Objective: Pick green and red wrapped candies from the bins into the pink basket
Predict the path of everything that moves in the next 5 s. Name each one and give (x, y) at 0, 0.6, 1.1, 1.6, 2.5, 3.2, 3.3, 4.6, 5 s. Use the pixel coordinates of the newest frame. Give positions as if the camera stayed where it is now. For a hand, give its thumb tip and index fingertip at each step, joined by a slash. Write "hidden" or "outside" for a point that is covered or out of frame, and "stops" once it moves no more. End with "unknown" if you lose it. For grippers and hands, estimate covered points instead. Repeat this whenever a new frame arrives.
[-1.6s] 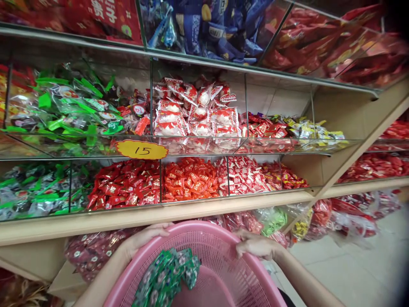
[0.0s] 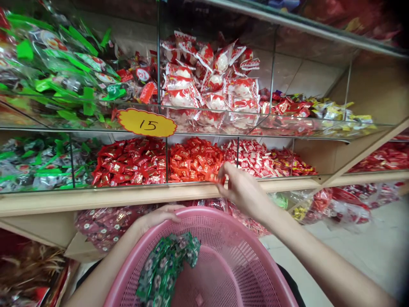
pink plastic basket: (201, 267) (196, 274) (196, 276) (201, 264) (199, 271) (200, 271) (202, 264) (202, 272) (201, 275)
red wrapped candy: (219, 181) (208, 253) (202, 248) (206, 259) stops
red wrapped candy: hidden hidden hidden hidden (214, 165) (207, 242) (209, 245) (209, 245) hidden
red wrapped candy: hidden hidden hidden hidden hidden hidden hidden (212, 187) (209, 244)
right hand: (221, 186)/(218, 181) (220, 250)/(210, 246) (214, 249)/(204, 242) (210, 171)/(210, 170) (211, 167)/(215, 163) (214, 241)/(211, 239) (211, 232)/(208, 228) (218, 198)/(223, 196) (217, 263)/(211, 255)

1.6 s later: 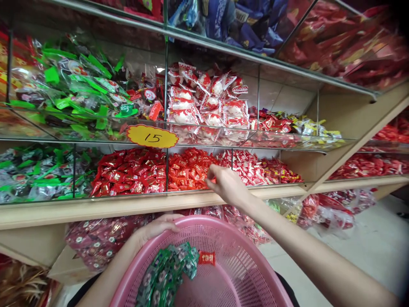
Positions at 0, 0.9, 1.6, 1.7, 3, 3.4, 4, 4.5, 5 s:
pink plastic basket: (201, 273) (199, 281) (200, 280) (201, 273) (202, 282) (201, 285) (200, 288) (200, 289) (201, 292)
red wrapped candy: hidden (212, 174) (205, 251) (208, 253) (208, 253) hidden hidden hidden hidden
red wrapped candy: hidden hidden hidden hidden (211, 194) (208, 252) (207, 252) (203, 251) (208, 252)
right hand: (208, 180)/(209, 179) (209, 176)/(213, 172) (213, 250)/(209, 248) (210, 239)/(207, 236) (217, 204)/(221, 203) (216, 272)/(210, 264) (214, 265)/(209, 267) (211, 245)/(206, 244) (193, 284)/(192, 259)

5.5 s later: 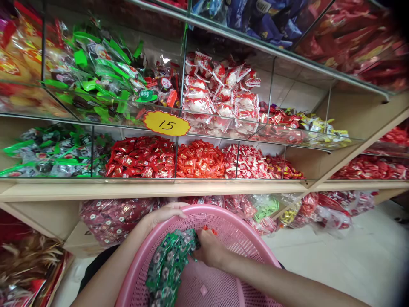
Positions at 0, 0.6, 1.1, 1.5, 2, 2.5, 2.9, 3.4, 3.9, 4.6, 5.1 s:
pink plastic basket: (203, 264) (203, 263) (203, 262) (204, 262) (204, 263) (203, 261) (203, 247) (202, 236) (204, 245) (202, 260) (202, 262)
red wrapped candy: hidden hidden hidden hidden (208, 242) (200, 243) (203, 244) stops
red wrapped candy: hidden hidden hidden hidden (209, 235) (199, 236) stops
red wrapped candy: (210, 231) (210, 231) (210, 231) (210, 231) (211, 230) (200, 231) (202, 230) (202, 230) (202, 230) (202, 230) hidden
red wrapped candy: hidden hidden hidden hidden hidden hidden hidden hidden (205, 162) (208, 211) (196, 230)
right hand: (195, 256)/(195, 245) (189, 257)/(188, 246) (188, 259)/(185, 245) unknown

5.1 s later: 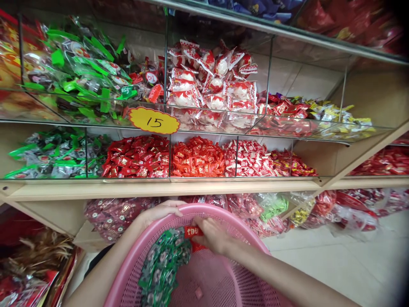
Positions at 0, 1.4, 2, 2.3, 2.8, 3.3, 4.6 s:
red wrapped candy: hidden hidden (207, 156) (208, 226) (212, 242) stops
red wrapped candy: hidden hidden hidden hidden hidden (209, 169) (210, 233)
right hand: (197, 238)/(196, 228) (204, 170)/(202, 167) (203, 161)/(204, 155) (211, 227)/(211, 223) (211, 223)/(211, 217) (203, 171)/(212, 165) (201, 208)/(206, 205)

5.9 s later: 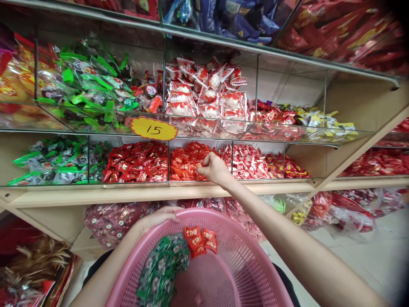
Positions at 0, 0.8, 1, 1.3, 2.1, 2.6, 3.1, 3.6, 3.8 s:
pink plastic basket: (198, 269) (198, 274) (198, 274) (197, 271) (200, 260) (197, 269) (199, 275) (199, 268) (200, 265)
red wrapped candy: (201, 169) (197, 264) (200, 265) (196, 263) stops
red wrapped candy: hidden hidden hidden hidden (188, 167) (195, 182) (207, 255) (211, 260) (211, 260)
right hand: (198, 171)/(204, 166) (205, 267)/(199, 250) (206, 275)/(206, 255) (201, 274)/(201, 257) (187, 166)/(191, 169) (204, 183)/(207, 186) (217, 252)/(216, 248) (210, 194)/(209, 198) (202, 173)/(201, 170)

